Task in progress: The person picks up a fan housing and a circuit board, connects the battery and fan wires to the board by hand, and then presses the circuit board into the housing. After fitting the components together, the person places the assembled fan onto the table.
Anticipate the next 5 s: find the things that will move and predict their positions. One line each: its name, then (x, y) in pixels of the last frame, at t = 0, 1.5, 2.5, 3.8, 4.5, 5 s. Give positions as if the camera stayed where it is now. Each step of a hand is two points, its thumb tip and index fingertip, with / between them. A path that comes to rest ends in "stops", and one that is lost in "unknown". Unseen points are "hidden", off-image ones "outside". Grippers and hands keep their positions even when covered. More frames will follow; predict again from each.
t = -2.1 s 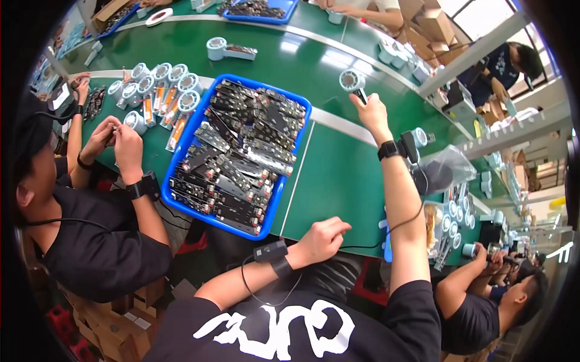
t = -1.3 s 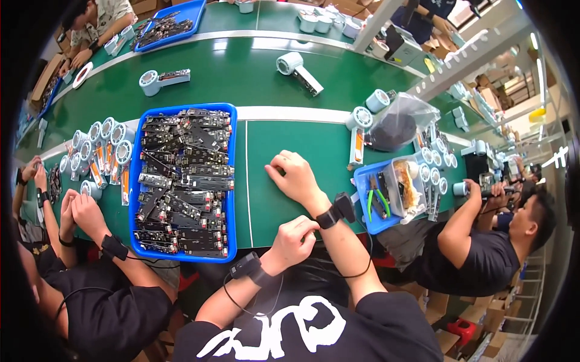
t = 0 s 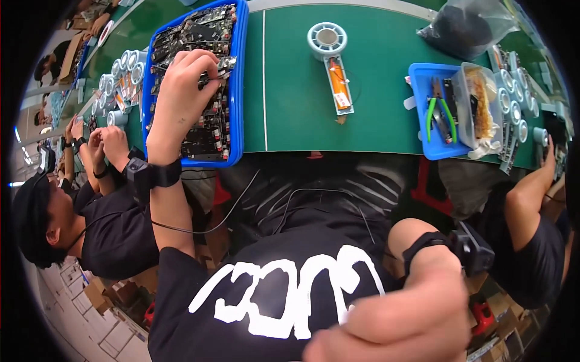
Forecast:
narrow black circuit board: (216, 71) (324, 99) (327, 83) (320, 77) hidden hidden
left hand: (216, 80)/(211, 72) (332, 92)/(330, 79) (321, 84)/(320, 67) (316, 83)/(322, 66) (317, 86)/(325, 66) (316, 88)/(325, 67)
right hand: outside (346, 92)/(339, 81) (333, 77)/(333, 70) (325, 73)/(331, 74) (328, 76)/(331, 74) (329, 80)/(330, 75)

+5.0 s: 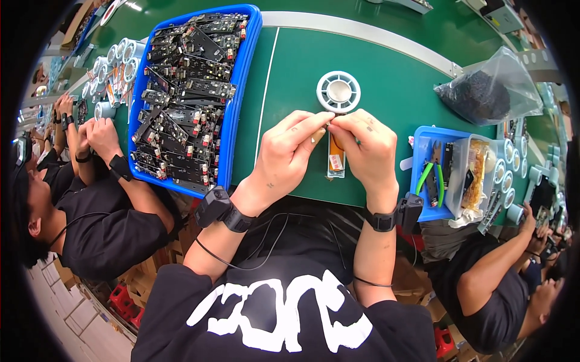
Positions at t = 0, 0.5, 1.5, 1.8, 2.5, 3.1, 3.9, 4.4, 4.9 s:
narrow black circuit board: hidden hidden (363, 142) (363, 143) (361, 147) (360, 149) (361, 157) (371, 112) (383, 126)
left hand: (317, 131)/(332, 111) (317, 134)/(333, 112) (343, 148)/(348, 137) (344, 143)/(346, 135) (343, 146)/(343, 140) (340, 147)/(342, 139) (345, 152)/(352, 143) (361, 154)/(352, 128) (361, 145)/(355, 126)
right hand: (333, 124)/(335, 119) (336, 127)/(339, 118) (356, 157)/(361, 128) (358, 154)/(361, 131) (349, 161)/(359, 135) (345, 163)/(356, 138) (351, 168)/(354, 141) (369, 123)/(369, 98) (364, 131)/(374, 106)

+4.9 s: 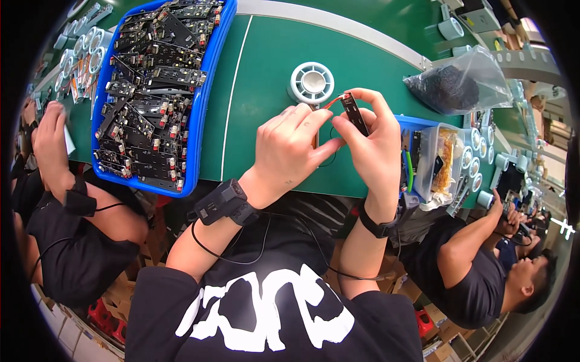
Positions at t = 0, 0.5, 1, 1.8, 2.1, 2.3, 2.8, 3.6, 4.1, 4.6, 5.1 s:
narrow black circuit board: (354, 115) (349, 121) (345, 125) (341, 133) (341, 134) (339, 133) (336, 138) (337, 132) (326, 126) (325, 131) (309, 122)
left hand: (331, 134)/(327, 115) (322, 125)/(322, 118) (321, 130)/(320, 121) (325, 129)/(323, 125) (325, 131)/(324, 126) (323, 131)/(325, 124) (324, 136)/(330, 124) (309, 120)/(312, 106) (306, 114)/(308, 106) (297, 126)/(305, 109) (284, 136)/(298, 116)
right hand: (335, 120)/(346, 95) (336, 121)/(346, 100) (335, 127)/(343, 103) (341, 143)/(345, 125) (340, 144)/(343, 125) (338, 144)/(341, 125) (337, 145)/(337, 127) (338, 123)/(331, 113) (326, 133)/(329, 117) (320, 128)/(327, 109) (307, 124)/(317, 108)

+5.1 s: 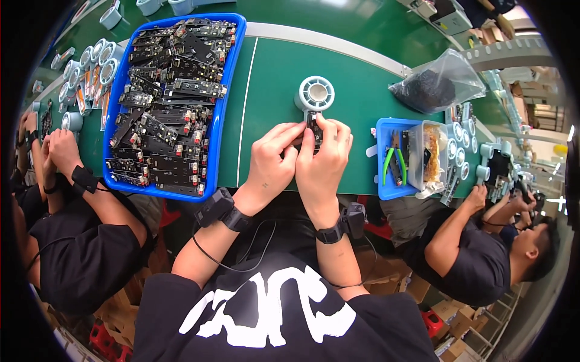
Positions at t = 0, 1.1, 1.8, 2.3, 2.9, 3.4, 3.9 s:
light blue fan housing with orange battery: (314, 110) (302, 99) outside outside stops
narrow black circuit board: (314, 129) (307, 119) outside (346, 0) stops
light blue fan housing with orange battery: hidden (101, 68) (101, 68) (101, 68) (102, 71) (92, 15) (314, 118)
left hand: (292, 143)/(303, 125) (290, 147)/(304, 132) (309, 147)/(316, 142) (305, 147)/(312, 141) (321, 148)/(323, 143) (319, 153)/(321, 146) (174, 142)/(179, 119)
right hand: (311, 131)/(319, 117) (318, 109)/(320, 116) (351, 4)/(366, 12) outside (115, 58)/(119, 32) unknown

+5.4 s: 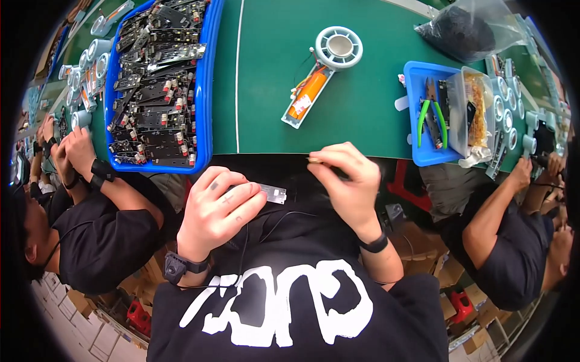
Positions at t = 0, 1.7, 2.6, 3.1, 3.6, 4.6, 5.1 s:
narrow black circuit board: (269, 194) (269, 123) (280, 120) (279, 120) (281, 117) (291, 99) (292, 100)
left hand: (250, 207)/(258, 194) (272, 117)/(273, 101) (283, 109)/(278, 84) (283, 108)/(279, 84) (288, 109)/(283, 83) (293, 103)/(295, 82) (286, 102)/(295, 80)
right hand: (311, 167)/(316, 151) (310, 101)/(298, 87) (311, 103)/(308, 95) (322, 110)/(322, 103) (318, 100)/(318, 90) (309, 96)/(312, 86) (305, 99)/(309, 88)

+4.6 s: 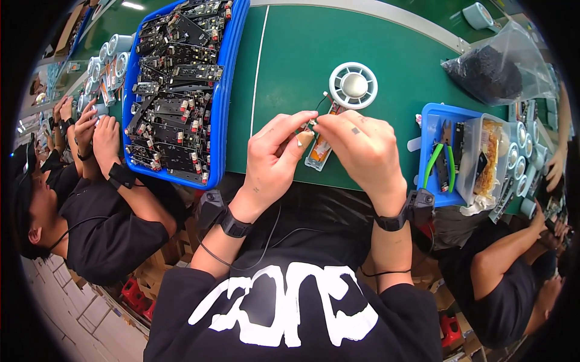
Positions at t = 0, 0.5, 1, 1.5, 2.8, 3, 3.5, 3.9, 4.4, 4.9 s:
narrow black circuit board: (306, 131) (307, 133) (309, 134) (332, 150) (371, 150) (372, 147) (375, 145) (367, 147) stops
left hand: (308, 136)/(312, 113) (301, 133)/(312, 113) (302, 142)/(314, 120) (313, 151)/(334, 117) (340, 151)/(347, 142) (343, 150)/(348, 142) (347, 146)/(351, 138) (345, 142)/(352, 135) (346, 142)/(353, 136) (345, 142)/(352, 131)
right hand: (324, 130)/(327, 123) (319, 132)/(324, 124) (316, 131)/(330, 124) (337, 161)/(351, 129) (363, 151)/(368, 124) (358, 146)/(366, 123) (361, 153)/(371, 122) (358, 156)/(369, 132) (359, 155)/(367, 133) (367, 154)/(367, 129)

